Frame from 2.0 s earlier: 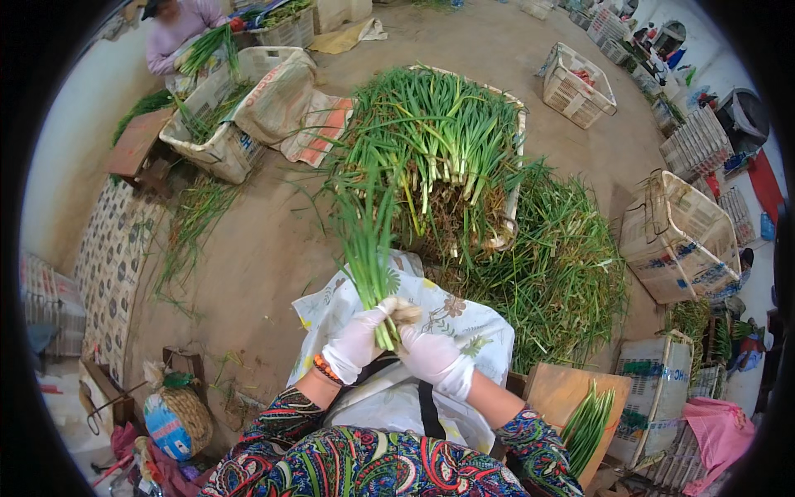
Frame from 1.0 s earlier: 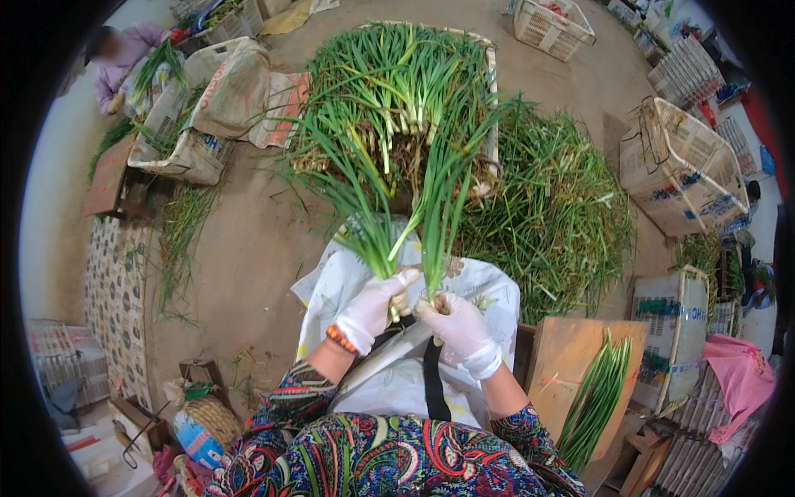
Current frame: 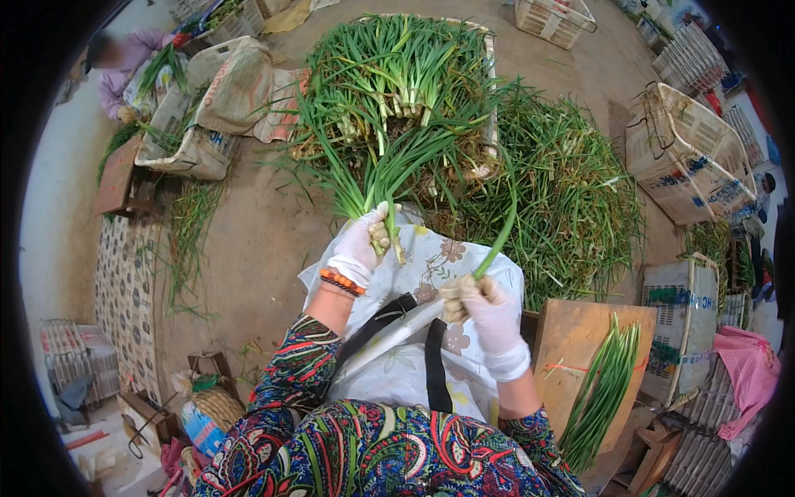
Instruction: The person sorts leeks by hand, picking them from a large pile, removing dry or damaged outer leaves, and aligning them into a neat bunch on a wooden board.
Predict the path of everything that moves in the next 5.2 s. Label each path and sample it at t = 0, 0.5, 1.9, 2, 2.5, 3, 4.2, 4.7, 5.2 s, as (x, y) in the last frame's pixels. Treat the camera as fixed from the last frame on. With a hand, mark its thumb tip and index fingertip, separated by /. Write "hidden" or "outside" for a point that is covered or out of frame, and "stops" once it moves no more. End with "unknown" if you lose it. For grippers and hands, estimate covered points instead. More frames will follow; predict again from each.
bunch of trimmed leeks: (360, 193) (375, 198) (368, 199) (368, 202) (367, 206) (380, 212) (367, 231) (343, 247) (325, 258)
green leek stalks: (400, 174) (416, 183) (404, 181) (405, 184) (406, 186) (411, 185) (409, 192) hidden hidden
left hand: (383, 204)/(398, 206) (410, 221)/(419, 227) (403, 216)/(414, 222) (401, 223)/(408, 228) (401, 230)/(408, 236) (393, 232)/(409, 240) (388, 253)/(414, 259) (352, 288)/(362, 289) (269, 354)/(284, 360)
right hand: (461, 279)/(448, 289) (416, 251)/(415, 256) (407, 248)/(403, 264) (406, 253)/(408, 266) (424, 247)/(415, 263) (461, 218)/(462, 196) (407, 278)/(401, 277) (373, 287)/(367, 311) (433, 180)/(406, 180)

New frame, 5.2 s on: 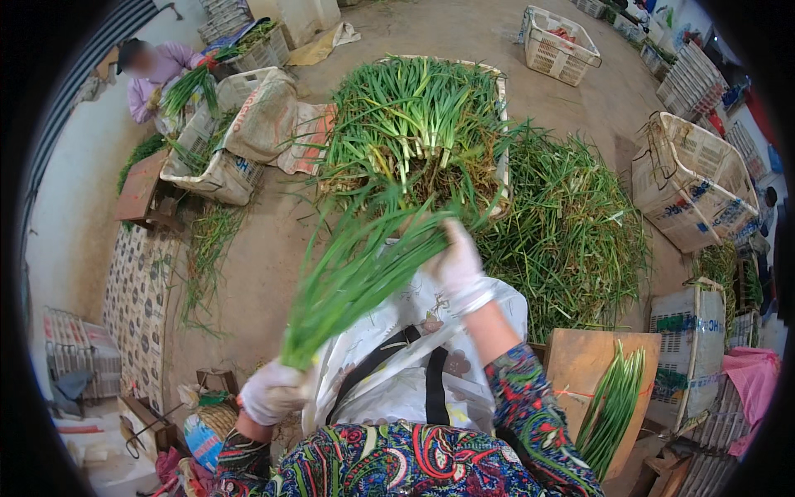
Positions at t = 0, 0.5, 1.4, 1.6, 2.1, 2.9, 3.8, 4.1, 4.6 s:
bunch of trimmed leeks: (348, 283) (270, 241) (355, 264) (357, 262) (372, 245) (385, 250) (377, 257) (368, 255) (385, 256)
green leek stalks: hidden hidden (451, 128) (454, 118) (447, 228) (413, 255) (400, 255) (389, 253) (404, 249)
left hand: (290, 367)/(303, 374) (294, 265)/(297, 268) (370, 281)/(384, 277) (371, 279)/(386, 276) (407, 266)/(420, 265) (418, 263)/(425, 258) (405, 281)/(418, 277) (395, 280)/(406, 275) (408, 285)/(421, 281)
right hand: (446, 218)/(422, 217) (291, 467)/(233, 403) (454, 156)/(443, 185) (469, 144)/(456, 166) (444, 303)/(440, 325) (454, 293)/(444, 298) (423, 298)/(424, 311) (552, 262)/(530, 263) (414, 305)/(413, 310)

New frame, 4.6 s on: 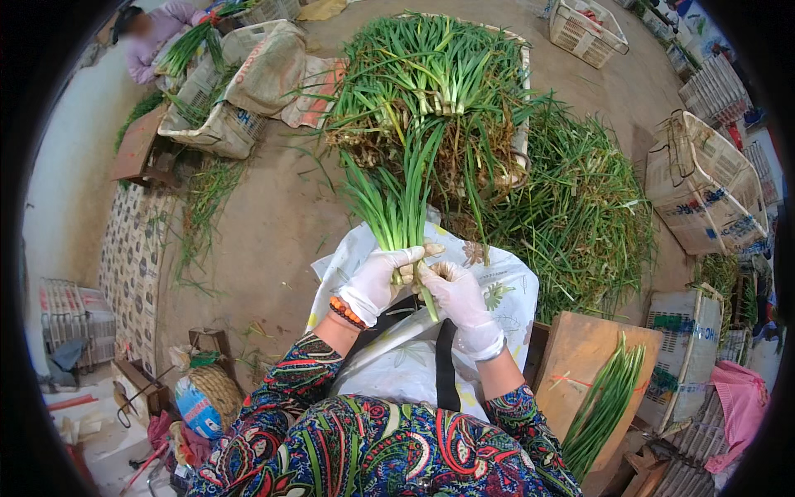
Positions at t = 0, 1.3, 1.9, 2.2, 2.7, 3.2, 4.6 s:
bunch of trimmed leeks: (394, 217) (382, 216) (360, 232) (216, 163) (356, 221) (357, 204) (356, 200)
green leek stalks: hidden hidden hidden hidden (460, 86) (464, 77) (468, 149)
left hand: (417, 250)/(430, 247) (403, 243)/(415, 240) (374, 274)/(386, 270) (230, 250)/(241, 240) (366, 236)/(374, 237) (372, 235)/(380, 239) (391, 240)/(404, 240)
right hand: (421, 273)/(419, 277) (553, 267)/(563, 257) (393, 311)/(396, 304) (467, 214)/(497, 199) (552, 237)/(564, 224) (458, 112)/(459, 138) (454, 213)/(455, 233)

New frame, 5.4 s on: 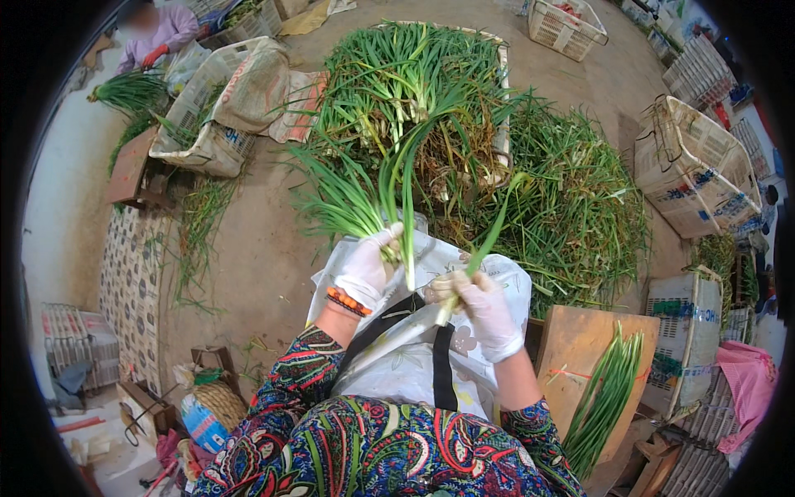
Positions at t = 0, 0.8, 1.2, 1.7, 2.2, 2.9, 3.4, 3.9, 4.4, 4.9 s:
bunch of trimmed leeks: (354, 209) (389, 217) (386, 218) (390, 217) (394, 213) (387, 233) (224, 193) (342, 220) (355, 211) (359, 197)
green leek stalks: (407, 205) (435, 222) (433, 218) (437, 222) (443, 223) hidden hidden hidden hidden hidden
green leek stalks: hidden hidden hidden hidden hidden (425, 80) (425, 80) (399, 139) (399, 140) (406, 152)
left hand: (396, 225)/(407, 222) (425, 250)/(440, 251) (426, 254)/(433, 250) (432, 253)/(439, 251) (433, 248)/(443, 246) (408, 283)/(425, 281) (264, 257)/(290, 239) (376, 240)/(395, 235) (401, 235)/(408, 234) (407, 213)/(420, 213)
right hand: (465, 268)/(453, 274) (434, 292)/(418, 296) (444, 276)/(443, 269) (468, 277)/(467, 249) (480, 266)/(477, 263) (405, 304)/(411, 308) (428, 108)/(446, 124) (424, 230)/(429, 243) (396, 193)/(417, 198) (419, 215)/(429, 220)

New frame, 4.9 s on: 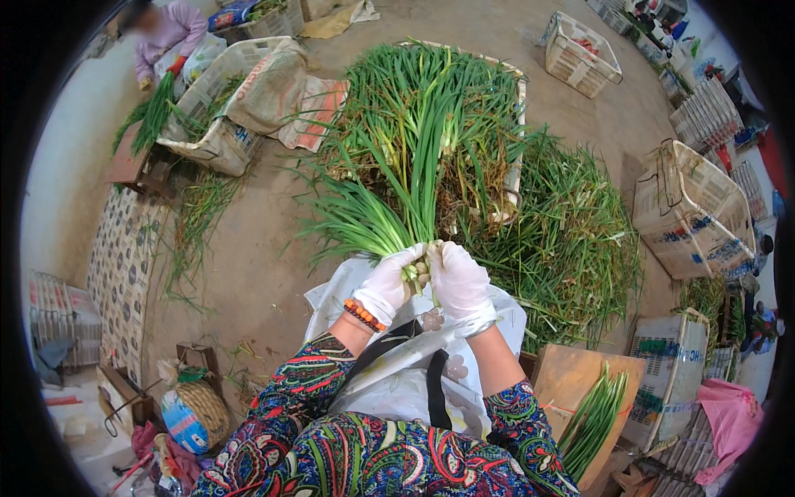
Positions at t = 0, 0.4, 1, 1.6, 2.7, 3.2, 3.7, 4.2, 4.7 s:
bunch of trimmed leeks: (370, 224) (359, 230) (343, 263) (240, 229) (335, 296) (353, 324) (347, 330) (338, 341) (360, 316)
green leek stalks: (424, 186) (411, 192) (413, 212) (417, 245) hidden hidden hidden hidden hidden
left hand: (416, 246)/(429, 246) (406, 235)/(422, 234) (389, 275)/(403, 270) (282, 293)/(291, 292) (305, 406)/(313, 384) (316, 392)/(320, 390) (277, 434)/(288, 422) (232, 366)/(243, 344) (260, 390)/(270, 374)
right hand: (430, 251)/(439, 255) (491, 310)/(483, 318) (416, 244)/(411, 251) (415, 265)/(395, 272) (381, 319)/(369, 303) (420, 338)/(422, 290) (307, 369)/(265, 352) (368, 344)/(339, 320) (276, 398)/(243, 377)

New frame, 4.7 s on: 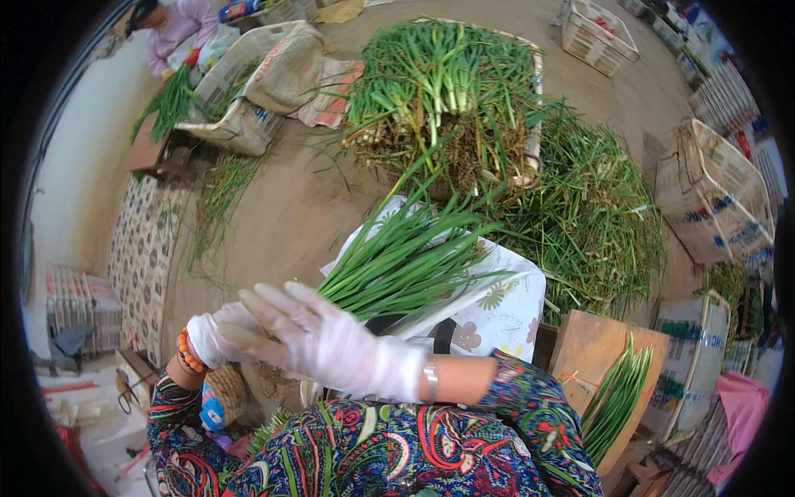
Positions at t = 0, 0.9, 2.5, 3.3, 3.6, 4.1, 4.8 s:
bunch of trimmed leeks: (379, 267) (645, 385) (624, 422) (644, 382) stops
green leek stalks: hidden hidden hidden (464, 83) (464, 83) (464, 83) (500, 83)
left hand: (274, 345)/(286, 330) (356, 270)/(353, 264) (603, 383)/(630, 383) (485, 223)/(489, 216) (391, 224)/(388, 207) (346, 238)/(342, 231) (410, 226)/(417, 220)
right hand: (287, 346)/(253, 321) (582, 381)/(600, 335) (623, 400)/(609, 406) (646, 315)/(639, 303) (521, 129)/(533, 135) (599, 231)/(604, 233) (540, 118)/(524, 148)

